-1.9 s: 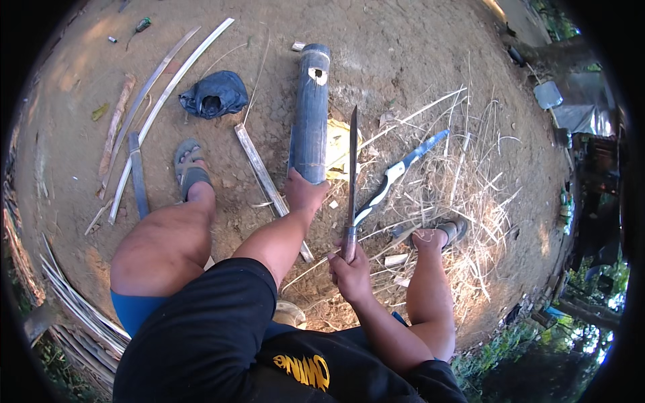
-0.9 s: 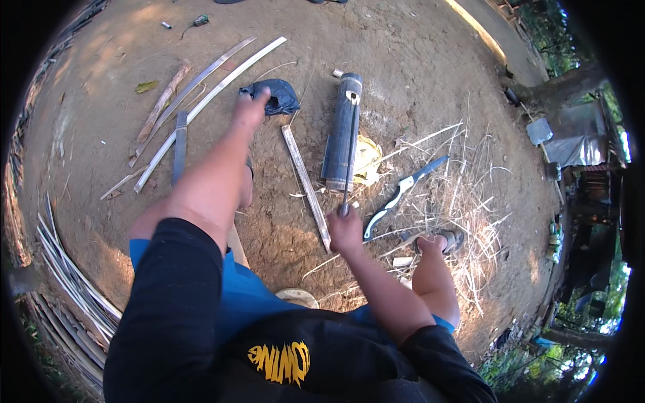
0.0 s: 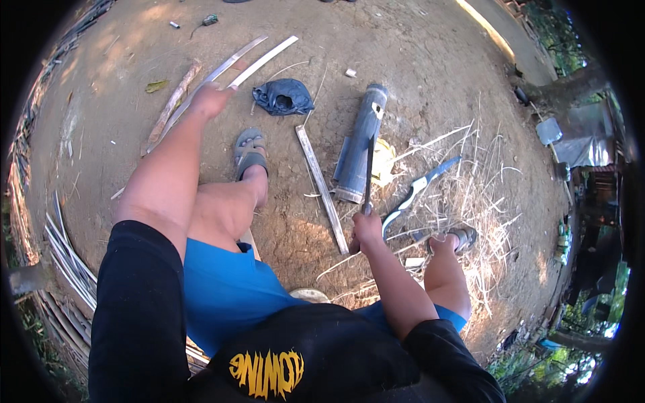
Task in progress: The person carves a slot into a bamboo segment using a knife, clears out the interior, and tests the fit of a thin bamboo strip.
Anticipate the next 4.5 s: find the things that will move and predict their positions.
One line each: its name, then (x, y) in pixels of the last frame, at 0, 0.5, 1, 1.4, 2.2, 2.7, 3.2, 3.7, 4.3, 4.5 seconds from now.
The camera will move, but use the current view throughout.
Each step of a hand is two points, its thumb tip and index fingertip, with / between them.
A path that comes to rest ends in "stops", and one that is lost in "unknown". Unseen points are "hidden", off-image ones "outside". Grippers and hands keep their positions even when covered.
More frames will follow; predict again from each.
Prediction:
machete with a wooden handle: (369, 183) (365, 190) (481, 118) (540, 214) (356, 202) (366, 207) (394, 180) (412, 170) (396, 195) (398, 180)
left hand: (235, 89)/(221, 90) (344, 206)/(333, 185) (309, 118)/(292, 101) (218, 105)/(207, 104) (343, 207)/(331, 175) (358, 213)/(334, 177) (359, 211)/(335, 177) (358, 210)/(334, 175) (361, 212)/(333, 176) (356, 215)/(332, 178)
right hand: (355, 215)/(356, 218) (351, 213)/(353, 214) (436, 168)/(442, 162) (447, 170)/(446, 170) (338, 234)/(341, 227) (355, 242)/(356, 233) (402, 215)/(403, 197) (432, 184)/(415, 179) (374, 232)/(376, 227) (380, 208)/(382, 209)

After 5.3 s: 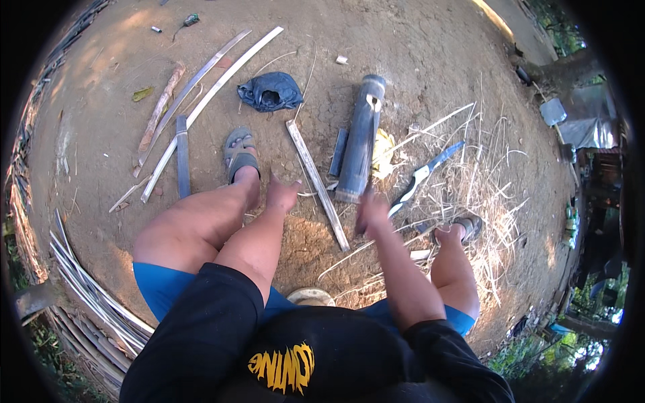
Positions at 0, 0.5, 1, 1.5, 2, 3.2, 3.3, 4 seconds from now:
gray bamboo tube with a hole: (362, 137) (355, 136) (363, 135) (366, 136) (381, 132) (370, 160) stops
machete with a wooden handle: (369, 173) (362, 174) (394, 140) (411, 152) (394, 197) (569, 90) (555, 96) (349, 193)
left hand: (301, 182)/(272, 173) (344, 213)/(327, 177) (353, 209)/(324, 176) (350, 209)/(321, 176) (354, 201)/(327, 176) (262, 89)/(225, 91) (254, 80)/(217, 81) (278, 117)/(258, 93)
right hand: (366, 197)/(366, 192) (346, 209)/(349, 205) (405, 147)/(399, 147) (441, 178)/(419, 167) (377, 235)/(379, 232) (465, 104)/(465, 108) (501, 89)/(497, 90) (329, 231)/(337, 231)

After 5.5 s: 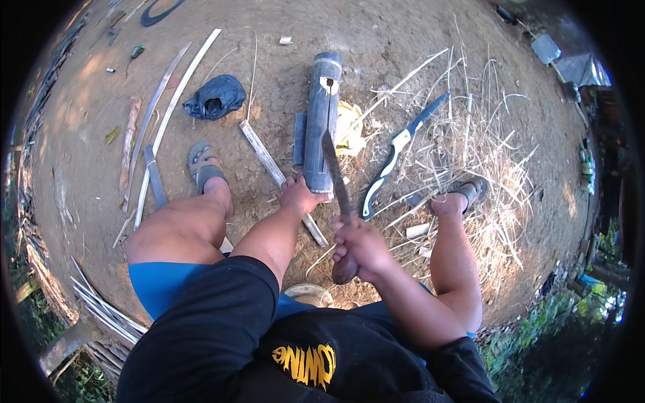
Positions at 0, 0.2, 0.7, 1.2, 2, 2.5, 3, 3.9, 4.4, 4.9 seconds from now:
gray bamboo tube with a hole: (321, 121) (318, 124) (299, 136) (299, 136) (314, 128) (317, 128) (317, 126) (317, 123) (311, 117) (301, 133)
machete with a wooden handle: (340, 191) (360, 168) (396, 24) (335, 176) (336, 180) (375, 154) (350, 179) (398, 171) (382, 171) (382, 171)
left hand: (328, 198)/(298, 172) (327, 199)/(297, 173) (308, 197)/(282, 179) (280, 178)/(258, 167) (333, 220)/(304, 183) (341, 214)/(306, 181) (337, 213)/(304, 184) (336, 193)/(308, 185) (292, 144)/(294, 158) (282, 124)/(286, 137)
right hand: (336, 227)/(339, 225) (339, 220)/(345, 214) (319, 100)/(343, 104) (316, 212)/(325, 210) (323, 218)/(337, 210) (385, 186)/(388, 183) (344, 216)/(359, 200) (380, 203)/(401, 189) (316, 168)/(349, 143) (310, 177)/(321, 170)

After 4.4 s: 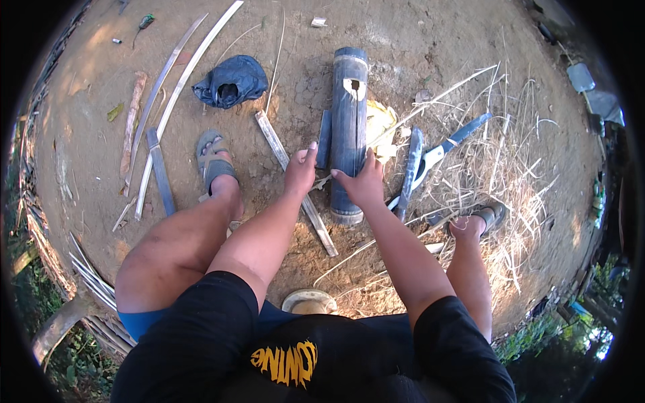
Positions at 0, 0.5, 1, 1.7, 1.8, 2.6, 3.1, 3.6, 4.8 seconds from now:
gray bamboo tube with a hole: (349, 133) (339, 163) (350, 244) (343, 305) (338, 299) (343, 259) (311, 201) (318, 204) (317, 184)
thick flat bamboo slat: (286, 164) (286, 164) (286, 164) (286, 164) (286, 164) (286, 164) (286, 164) (286, 164) (343, 253)
left hand: (314, 144)/(314, 156) (307, 123)/(309, 134) (368, 124)/(314, 44) (394, 225)/(426, 142) (394, 214)/(419, 150) (407, 167)/(414, 114) (331, 99)/(324, 52) (353, 105)/(343, 62) (377, 55)/(356, 49)
right hand: (339, 175)/(377, 150) (334, 190)/(344, 178) (339, 240)/(379, 206) (335, 232)/(347, 208) (334, 231)/(346, 209) (339, 209)/(352, 186) (345, 222)/(358, 203) (331, 245)/(340, 225) (398, 301)/(404, 296)

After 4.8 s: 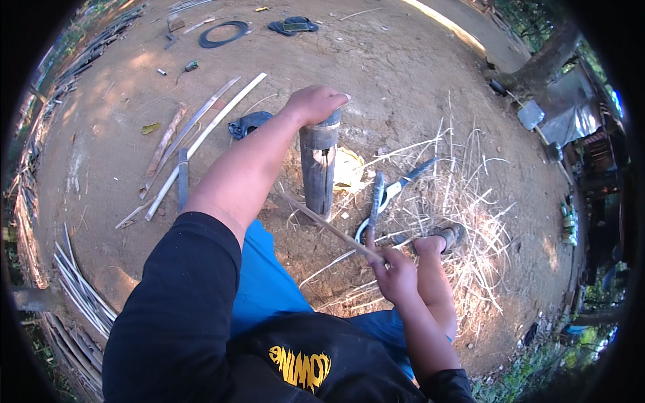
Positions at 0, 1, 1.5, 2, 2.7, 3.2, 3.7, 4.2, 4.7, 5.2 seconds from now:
gray bamboo tube with a hole: (319, 161) (313, 167) (304, 165) (293, 166) (308, 164) (319, 167) (316, 167) (326, 167) (313, 162) (331, 167)
thick flat bamboo slat: (331, 229) (429, 225) (419, 197) (400, 184) (416, 146) (402, 92) (403, 106) (428, 164) (391, 195) (399, 114)
left hand: (349, 99)/(340, 101) (328, 97)/(324, 99) (301, 90)/(297, 92) (274, 94)/(269, 97) (322, 102)/(316, 97) (342, 107)/(340, 101) (339, 105)/(336, 98) (353, 110)/(350, 103) (329, 97)/(324, 98) (367, 113)/(360, 102)
right hand: (376, 261)/(380, 260) (563, 316)/(557, 285) (545, 267)/(531, 242) (512, 237)/(496, 216) (543, 156)/(507, 136) outside/(469, 12) (520, 34)/(475, 38) (564, 198)/(518, 150) (479, 302)/(455, 263) (470, 42)/(449, 62)

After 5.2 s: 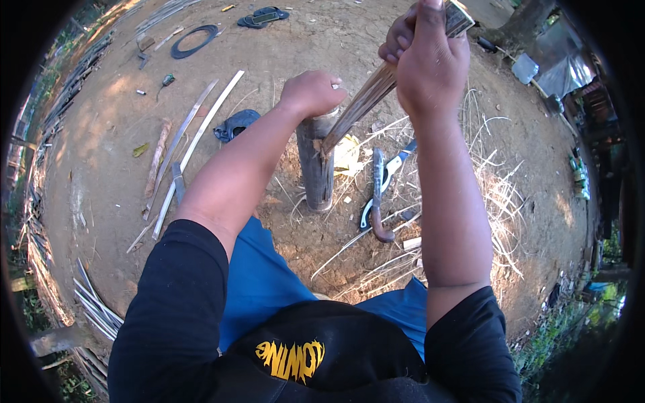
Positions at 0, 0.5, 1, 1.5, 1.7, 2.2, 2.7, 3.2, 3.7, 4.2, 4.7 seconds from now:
gray bamboo tube with a hole: (316, 156) (309, 152) (319, 156) (325, 159) (322, 156) (302, 150) (295, 148) (314, 162) (320, 168) (341, 175) (344, 173)
thick flat bamboo slat: (375, 89) (343, 76) (362, 117) (380, 138) (389, 160) (386, 194) (360, 217) (382, 191) (358, 166) (389, 217) (387, 242)
left hand: (343, 93)/(335, 83) (326, 88)/(326, 82) (347, 101)/(344, 87) (354, 108)/(347, 92) (346, 97)/(338, 89) (307, 87)/(305, 78) (289, 87)/(287, 79) (327, 110)/(323, 92) (339, 103)/(334, 95) (393, 136)/(391, 119) (397, 136)/(395, 119)
right hand: outside/(414, 20) outside (404, 39)/(382, 64) (424, 66)/(400, 87) (433, 111)/(413, 132) (438, 223)/(415, 228) (414, 280)/(395, 279) (417, 131)/(388, 151) (365, 112)/(352, 125) (423, 198)/(399, 209) (410, 250)/(388, 256)

